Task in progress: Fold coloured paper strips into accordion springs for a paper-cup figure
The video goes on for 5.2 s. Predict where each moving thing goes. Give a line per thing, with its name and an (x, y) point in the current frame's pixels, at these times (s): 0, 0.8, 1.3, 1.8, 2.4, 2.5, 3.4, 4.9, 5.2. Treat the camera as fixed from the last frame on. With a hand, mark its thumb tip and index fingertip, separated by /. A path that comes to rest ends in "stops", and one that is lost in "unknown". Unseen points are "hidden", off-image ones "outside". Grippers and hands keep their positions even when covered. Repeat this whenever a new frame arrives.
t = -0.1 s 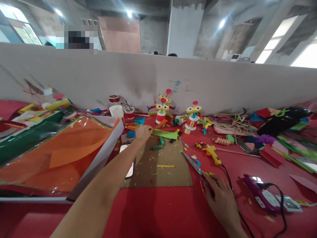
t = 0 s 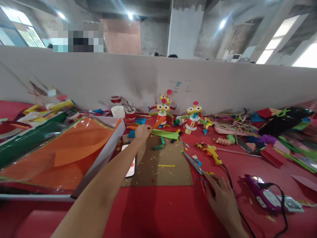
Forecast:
orange paper strip: (155, 126) (147, 126) (140, 110) (157, 200) (152, 209) (152, 210) (152, 207) (156, 204) (153, 217)
left hand: (150, 128)/(151, 128) (150, 127)/(149, 127) (143, 115)/(144, 115) (169, 210)/(176, 199) (160, 221)/(164, 214) (153, 220)/(158, 216) (162, 216)/(163, 217) (128, 205)/(122, 209) (118, 210)/(115, 213)
right hand: (207, 183)/(205, 173) (206, 183)/(205, 173) (207, 183)/(205, 173) (210, 194)/(210, 177) (186, 216)/(178, 210) (185, 216)/(179, 210) (173, 217)/(171, 216) (186, 207)/(194, 212) (193, 210)/(197, 213)

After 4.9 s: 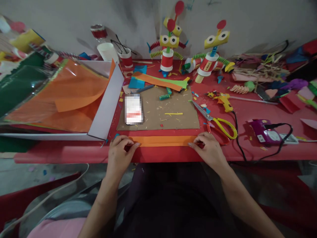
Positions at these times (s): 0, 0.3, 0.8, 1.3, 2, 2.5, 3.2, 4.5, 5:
orange paper strip: (162, 141) (161, 148) (161, 144) (161, 149) (163, 147) stops
left hand: (138, 142)/(134, 145) (130, 145)/(128, 147) (155, 157)/(162, 150) (153, 159)/(160, 154) (150, 151)/(143, 151) (142, 147)/(137, 150) (131, 147)/(126, 149) (144, 166)/(146, 149) (136, 165)/(133, 148)
right hand: (189, 142)/(195, 145) (196, 142)/(199, 145) (181, 154)/(179, 146) (183, 155)/(180, 153) (187, 149)/(192, 151) (187, 148)/(193, 149) (194, 145)/(201, 150) (180, 165)/(179, 148) (192, 162)/(194, 146)

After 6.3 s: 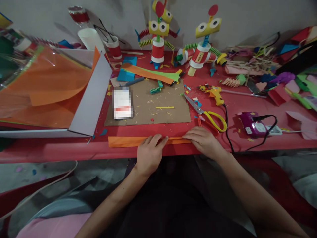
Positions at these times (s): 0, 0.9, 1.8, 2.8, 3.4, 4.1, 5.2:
orange paper strip: (150, 140) (148, 140) (153, 142) (145, 143) (150, 143) (151, 143) (150, 149)
left hand: (161, 143)/(168, 137) (167, 146)/(174, 137) (148, 144)/(154, 140) (108, 150)/(123, 142) (165, 158)/(163, 139) (124, 157)/(124, 143) (148, 157)/(151, 149)
right hand: (190, 138)/(182, 138) (195, 145)/(184, 140) (174, 156)/(174, 139) (173, 156)/(174, 138) (171, 158)/(173, 139) (164, 157)/(163, 140) (177, 151)/(171, 147)

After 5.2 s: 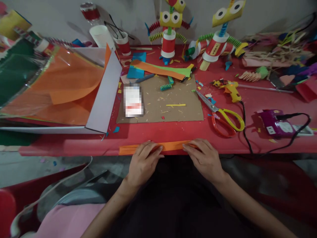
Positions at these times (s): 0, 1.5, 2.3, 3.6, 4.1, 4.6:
orange paper strip: (161, 147) (150, 101) (150, 89) (204, 70) (220, 61) (197, 75)
left hand: (160, 155)/(163, 147) (161, 104)/(165, 100) (164, 86)/(167, 86) (168, 92)/(166, 102) (166, 90)/(168, 96) (181, 95)/(181, 97)
right hand: (190, 150)/(183, 146) (177, 99)/(175, 102) (183, 76)/(189, 62) (211, 62)/(215, 65) (228, 52)/(229, 57) (202, 68)/(203, 68)

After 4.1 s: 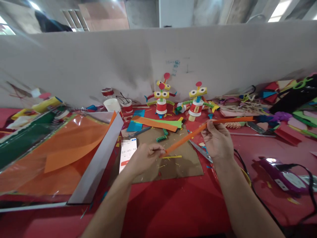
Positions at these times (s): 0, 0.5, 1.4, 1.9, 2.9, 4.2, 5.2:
orange paper strip: (204, 126) (188, 139) (189, 133) (191, 129) (185, 137) (183, 140) (200, 129)
left hand: (163, 149)/(166, 153) (177, 157)/(178, 157) (177, 156)/(177, 154) (178, 154)/(178, 146) (172, 152)/(173, 155) (173, 150)/(174, 155) (172, 162)/(175, 157)
right hand: (208, 121)/(210, 122) (191, 135)/(192, 133) (178, 138)/(178, 137) (178, 136)/(180, 136) (175, 142)/(176, 144) (179, 136)/(178, 138) (191, 129)/(192, 130)

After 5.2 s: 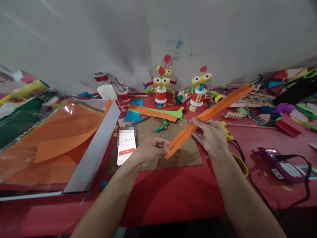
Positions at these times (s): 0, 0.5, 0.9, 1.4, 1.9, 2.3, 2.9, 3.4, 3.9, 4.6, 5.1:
orange paper strip: (202, 119) (176, 133) (172, 132) (171, 135) (166, 131) (168, 123) (146, 131) (144, 130) (144, 131) (161, 129) (166, 124)
left hand: (171, 153)/(174, 148) (170, 139)/(175, 143) (168, 139)/(169, 144) (170, 141)/(170, 128) (159, 137)/(167, 127) (161, 136)/(167, 130) (157, 127)/(158, 127) (153, 126)/(154, 127) (155, 128)/(156, 127) (155, 127)/(153, 128) (139, 121)/(138, 119)
right hand: (192, 119)/(193, 121) (170, 132)/(170, 138) (175, 129)/(175, 133) (180, 128)/(180, 129) (178, 126)/(176, 126) (184, 123)/(184, 121) (173, 128)/(171, 128) (179, 123)/(178, 129) (185, 122)/(183, 128) (175, 127)/(175, 129) (181, 124)/(183, 125)

